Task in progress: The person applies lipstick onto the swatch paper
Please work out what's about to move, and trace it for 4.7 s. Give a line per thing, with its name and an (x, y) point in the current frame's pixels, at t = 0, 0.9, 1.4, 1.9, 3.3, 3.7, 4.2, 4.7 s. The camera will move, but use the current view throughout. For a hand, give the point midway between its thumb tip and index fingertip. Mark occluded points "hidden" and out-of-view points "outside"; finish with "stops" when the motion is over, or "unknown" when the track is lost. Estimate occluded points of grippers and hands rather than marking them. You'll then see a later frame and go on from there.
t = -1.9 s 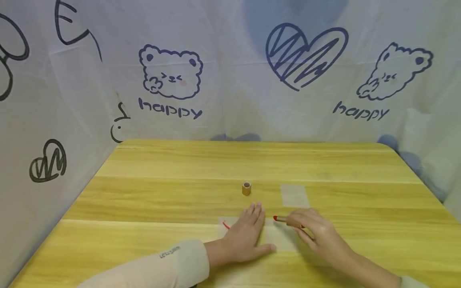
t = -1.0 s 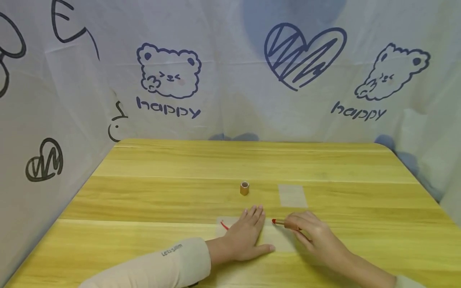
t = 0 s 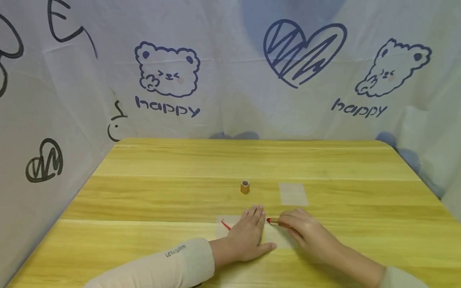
red lipstick in gold tube: (280, 222) (280, 223) (279, 222) (281, 224) (283, 225) (285, 227) (286, 229) (290, 232)
right hand: (277, 221) (274, 220) (273, 220) (275, 222) (279, 225) (281, 227) (282, 229) (287, 231)

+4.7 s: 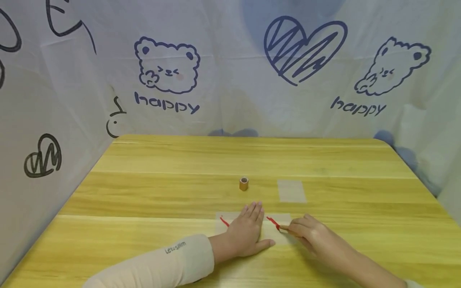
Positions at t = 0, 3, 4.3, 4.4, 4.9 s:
red lipstick in gold tube: (288, 229) (304, 242) (303, 209) (304, 206) (308, 194)
right hand: (285, 228) (301, 242) (299, 209) (300, 207) (305, 194)

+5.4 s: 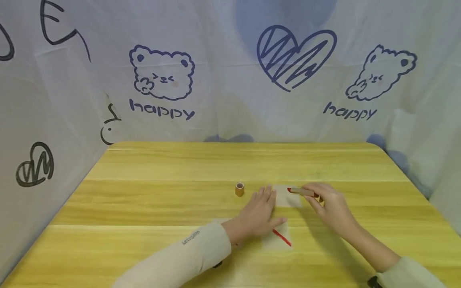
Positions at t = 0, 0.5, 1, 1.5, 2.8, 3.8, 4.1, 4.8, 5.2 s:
red lipstick in gold tube: (303, 192) (299, 188) (296, 188) (295, 188) (289, 188) stops
left hand: (276, 201) (277, 190) stops
right hand: (298, 190) (294, 186) (291, 186) (289, 186) (284, 185) stops

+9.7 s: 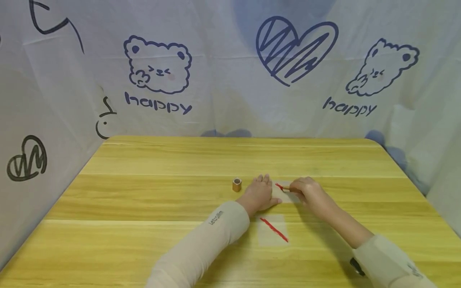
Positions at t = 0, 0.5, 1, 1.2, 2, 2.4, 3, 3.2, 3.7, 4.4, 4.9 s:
red lipstick in gold tube: (292, 190) (295, 192) (296, 193) (298, 194) (301, 197) (304, 199) (306, 200) (307, 200) (309, 185) (301, 178) (298, 177)
right hand: (287, 190) (289, 192) (290, 193) (292, 194) (295, 197) (298, 199) (301, 200) (301, 199) (302, 184) (298, 176) (295, 175)

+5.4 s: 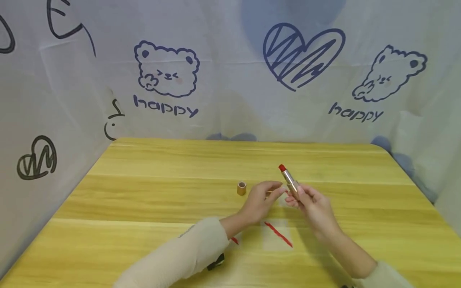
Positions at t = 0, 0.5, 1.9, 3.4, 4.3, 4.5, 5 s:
red lipstick in gold tube: (291, 182) (268, 197) (246, 212) (245, 215) (244, 209) stops
left hand: (279, 183) (262, 188) (246, 206) stops
right hand: (288, 185) (266, 202) (240, 217) (240, 220) (240, 215) stops

